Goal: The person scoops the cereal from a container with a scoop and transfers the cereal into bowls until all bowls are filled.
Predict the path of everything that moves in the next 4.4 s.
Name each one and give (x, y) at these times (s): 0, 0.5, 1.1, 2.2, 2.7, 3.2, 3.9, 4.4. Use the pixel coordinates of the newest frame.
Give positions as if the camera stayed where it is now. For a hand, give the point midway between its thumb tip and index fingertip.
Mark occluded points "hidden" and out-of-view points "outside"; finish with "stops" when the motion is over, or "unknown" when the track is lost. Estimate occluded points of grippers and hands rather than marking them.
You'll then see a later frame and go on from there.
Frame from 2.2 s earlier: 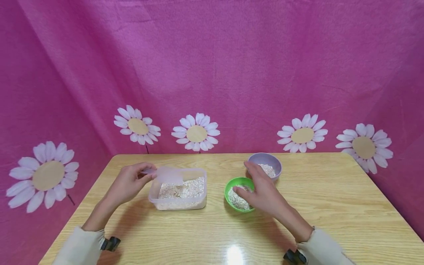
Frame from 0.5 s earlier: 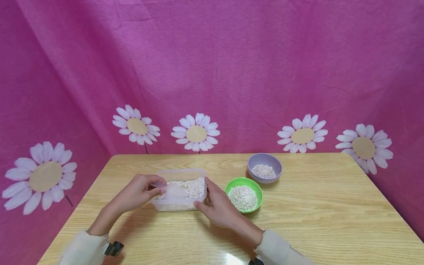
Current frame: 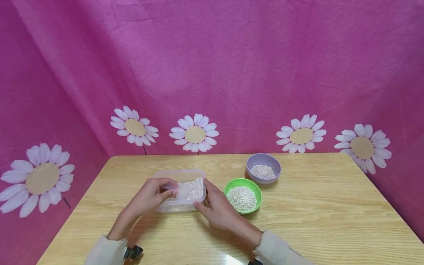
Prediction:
translucent plastic scoop: (184, 191) (179, 189) (169, 178) (173, 165) (198, 159) (226, 154) (244, 157) (247, 155)
left hand: (182, 188) (176, 186) (162, 176) (167, 166) (191, 159) (218, 153) (239, 154) (243, 150)
right hand: (202, 186) (205, 185) (211, 179) (239, 172) (255, 170) (268, 169) (271, 169) (271, 169)

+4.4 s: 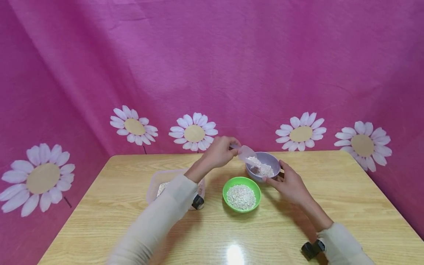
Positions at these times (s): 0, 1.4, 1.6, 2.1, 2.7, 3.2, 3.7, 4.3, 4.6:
translucent plastic scoop: (246, 154) (193, 158) (182, 162) (164, 174) (154, 175) (157, 182) (162, 185) (179, 186) (184, 187)
left hand: (242, 149) (188, 156) (178, 161) (160, 171) (151, 171) (156, 177) (160, 180) (177, 182) (182, 183)
right hand: (271, 167) (267, 163) (257, 165) (232, 172) (210, 180) (202, 185) stops

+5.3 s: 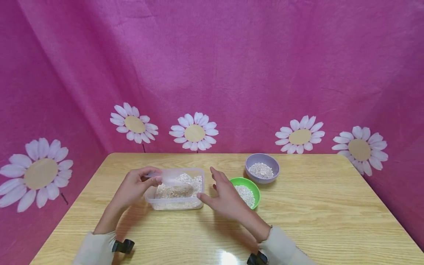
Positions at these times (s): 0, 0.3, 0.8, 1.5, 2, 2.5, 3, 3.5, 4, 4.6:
translucent plastic scoop: (172, 178) (166, 176) (171, 172) (203, 160) (227, 155) (240, 156) (246, 155) (247, 151) (243, 151) (200, 154)
left hand: (167, 175) (160, 173) (165, 169) (196, 159) (221, 153) (234, 153) (242, 151) (243, 145) (238, 147) (194, 151)
right hand: (207, 178) (216, 176) (233, 173) (251, 169) (264, 167) (270, 168) (270, 168) unknown

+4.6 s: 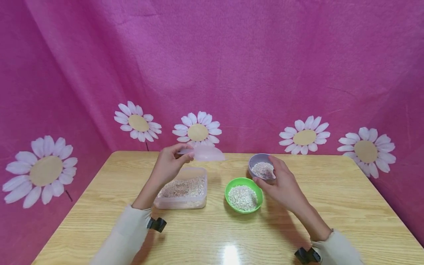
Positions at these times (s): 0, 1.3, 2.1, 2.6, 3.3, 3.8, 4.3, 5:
translucent plastic scoop: (203, 153) (160, 171) (160, 176) (173, 181) (187, 181) (185, 180) (172, 176) (172, 166)
left hand: (197, 151) (156, 168) (159, 171) (171, 176) (184, 177) (181, 176) (166, 173) (166, 165)
right hand: (262, 165) (215, 180) (204, 183) (204, 184) (204, 184) (205, 183) (208, 177) (234, 171)

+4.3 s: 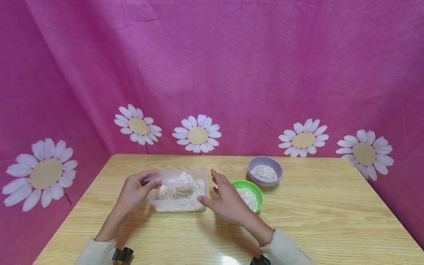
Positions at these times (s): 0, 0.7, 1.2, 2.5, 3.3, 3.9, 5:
translucent plastic scoop: (172, 179) (172, 168) (194, 159) (248, 158) (249, 154) (240, 155) (189, 164)
left hand: (166, 176) (166, 168) (187, 158) (244, 154) (245, 149) (236, 151) (184, 162)
right hand: (208, 180) (234, 173) (253, 170) (273, 171) (273, 171) (276, 169) (235, 172)

